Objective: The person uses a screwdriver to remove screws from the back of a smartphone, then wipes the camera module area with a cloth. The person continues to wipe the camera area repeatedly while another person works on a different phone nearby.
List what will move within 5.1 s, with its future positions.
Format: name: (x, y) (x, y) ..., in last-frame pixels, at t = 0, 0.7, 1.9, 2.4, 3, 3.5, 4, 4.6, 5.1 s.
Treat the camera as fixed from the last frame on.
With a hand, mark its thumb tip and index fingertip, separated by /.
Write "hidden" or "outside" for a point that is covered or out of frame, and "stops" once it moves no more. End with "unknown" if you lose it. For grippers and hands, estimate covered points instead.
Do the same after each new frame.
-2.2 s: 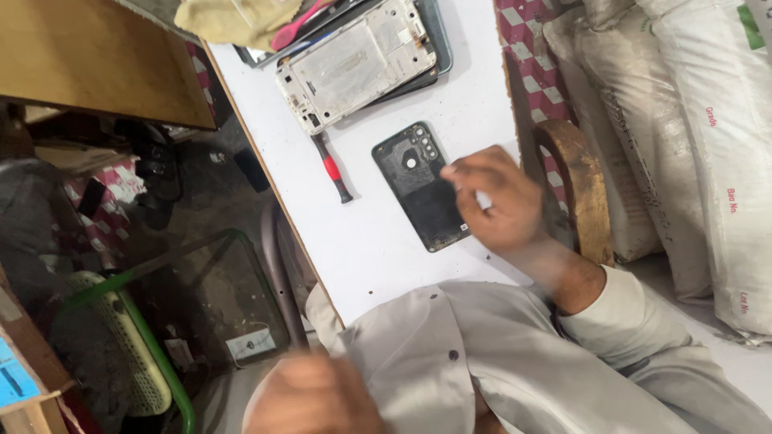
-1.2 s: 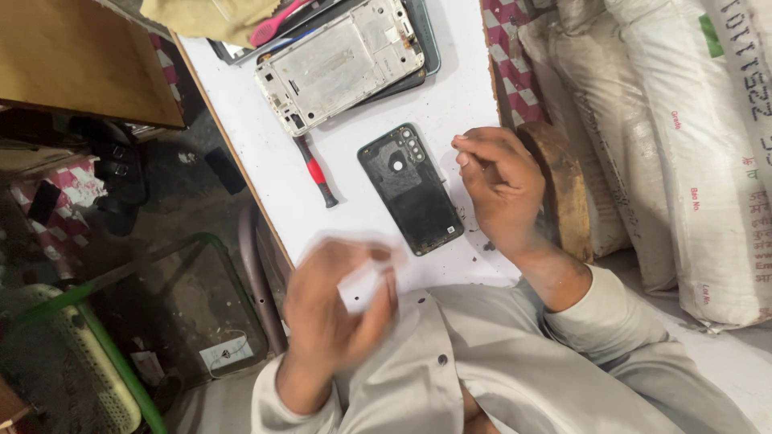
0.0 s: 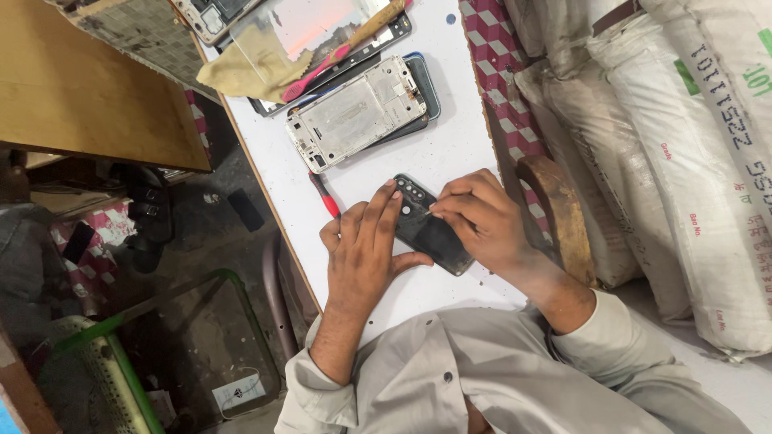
black phone back cover: (427, 225) (439, 214) (443, 200) (440, 199) stops
left hand: (435, 267)/(393, 195) (437, 245)/(389, 190) (444, 239)/(388, 206) (441, 237)/(386, 211) (437, 245)/(390, 212) stops
right hand: (438, 211)/(435, 206) (448, 210)/(438, 201) (440, 209)/(435, 197) (425, 219)/(420, 211) (432, 215)/(429, 209) (433, 216)/(428, 205) (425, 221)/(421, 216) (424, 224)/(419, 217) (430, 215)/(422, 206)

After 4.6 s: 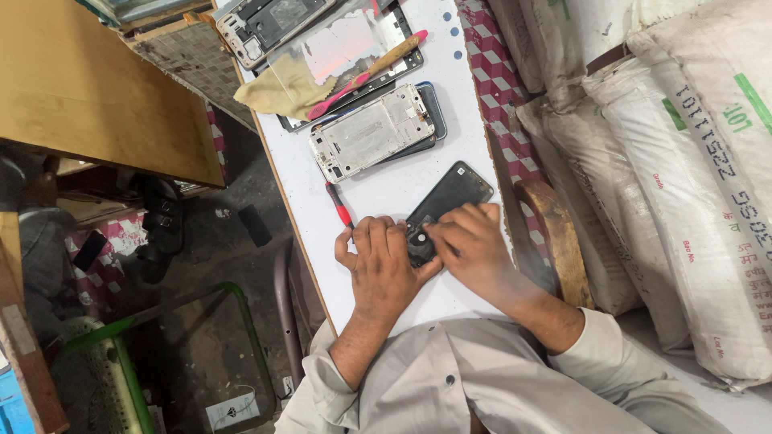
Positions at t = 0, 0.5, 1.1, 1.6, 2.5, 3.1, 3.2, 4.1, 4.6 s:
black phone back cover: (445, 215) (444, 214) (443, 215) (445, 215) (445, 213) (452, 208) (451, 207) stops
small thin metal blade: hidden (429, 218) hidden hidden hidden (437, 210) (434, 211) (441, 207) (445, 205)
left hand: (444, 255)/(399, 223) (445, 257)/(397, 224) (444, 256)/(399, 223) (444, 256)/(398, 226) (446, 257)/(399, 223) (441, 261)/(409, 226) (441, 260)/(412, 226) (446, 253)/(420, 224) (451, 253)/(420, 220)
right hand: (431, 235)/(427, 228) (438, 227)/(430, 218) (429, 239)/(423, 232) (436, 227)/(430, 221) (436, 228)/(429, 219) (447, 221)/(440, 211) (445, 222)/(438, 211) (442, 227)/(436, 214) (451, 214)/(450, 206)

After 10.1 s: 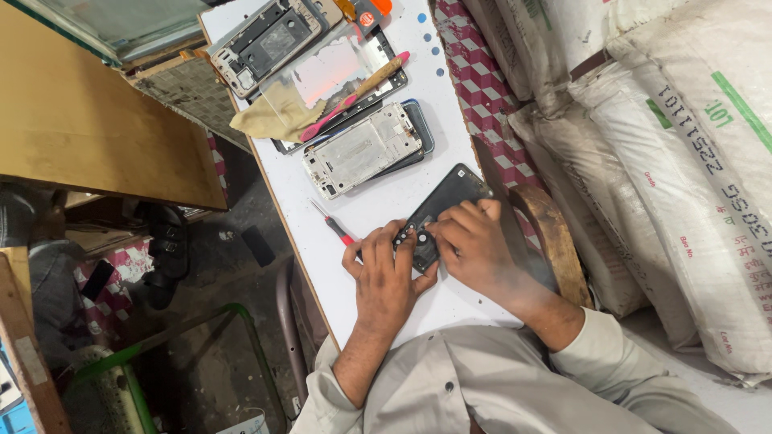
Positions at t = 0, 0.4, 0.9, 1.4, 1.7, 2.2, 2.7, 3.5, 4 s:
right hand: (439, 236)/(429, 230) (434, 237)/(425, 231) (434, 234)/(424, 231) (446, 224)/(436, 219) (435, 236)/(425, 232) (442, 226)/(435, 222) (447, 223)/(438, 216) (447, 220)/(438, 215) (437, 232)/(429, 227)

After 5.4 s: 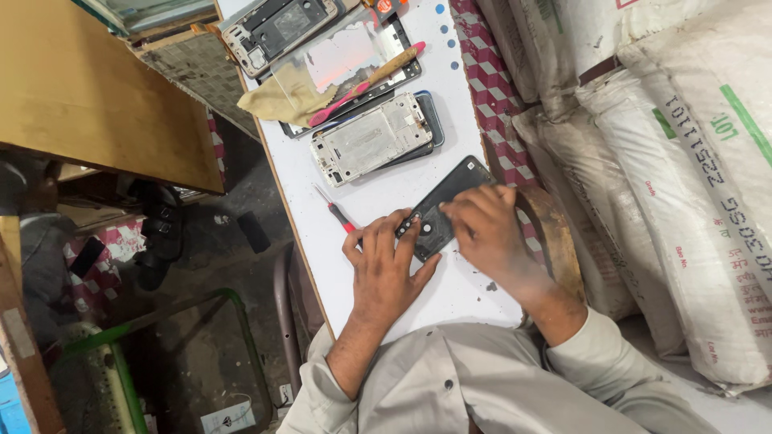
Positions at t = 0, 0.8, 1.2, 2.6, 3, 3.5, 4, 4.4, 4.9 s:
black phone back cover: (449, 209) (450, 209) (450, 212) (450, 214) (448, 212) (452, 199) (456, 188) (460, 186) (465, 182)
left hand: (435, 260)/(416, 221) (435, 261)/(415, 222) (436, 262)/(416, 224) (434, 264)/(415, 224) (436, 263)/(417, 223) (440, 255)/(414, 220) (442, 253)/(417, 217) (444, 252)/(418, 216) (447, 248)/(421, 215)
right hand: (455, 217)/(443, 210) (445, 224)/(432, 217) (446, 223)/(436, 214) (435, 235)/(429, 231) (439, 230)/(430, 222) (462, 210)/(455, 208) (476, 184)/(469, 182) (485, 179)/(480, 176) (485, 177)/(481, 173)

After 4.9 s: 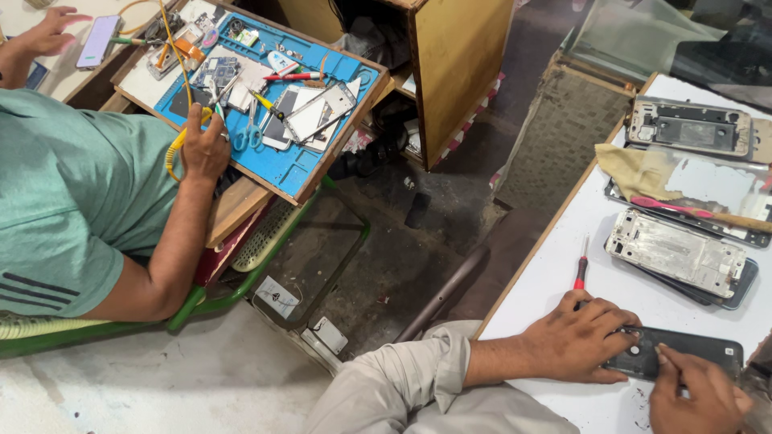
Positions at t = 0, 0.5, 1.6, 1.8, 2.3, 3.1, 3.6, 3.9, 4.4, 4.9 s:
black phone back cover: (671, 357) (670, 356) (675, 353) (674, 352) (670, 353) (668, 354) (669, 359) (660, 366) (651, 363) (654, 367)
small thin metal blade: (656, 348) hidden (667, 348) (658, 347) (672, 349) (653, 348) (662, 353) hidden hidden hidden
left hand: (623, 383)/(631, 339) (620, 385)/(629, 341) (622, 382)/(632, 340) (621, 382)/(631, 340) (617, 382)/(628, 338) (615, 383)/(627, 339) (615, 385)/(628, 341) (608, 387)/(622, 344) (593, 380)/(619, 341) (594, 380)/(620, 341)
right hand: (669, 370)/(669, 363) (668, 365)/(666, 360) (673, 362)/(673, 360) (668, 364)/(671, 362) (675, 366)/(677, 360) (664, 363)/(663, 362) (671, 375)/(667, 367) (648, 365)/(648, 361) (636, 363)/(650, 354) (628, 362)/(639, 355)

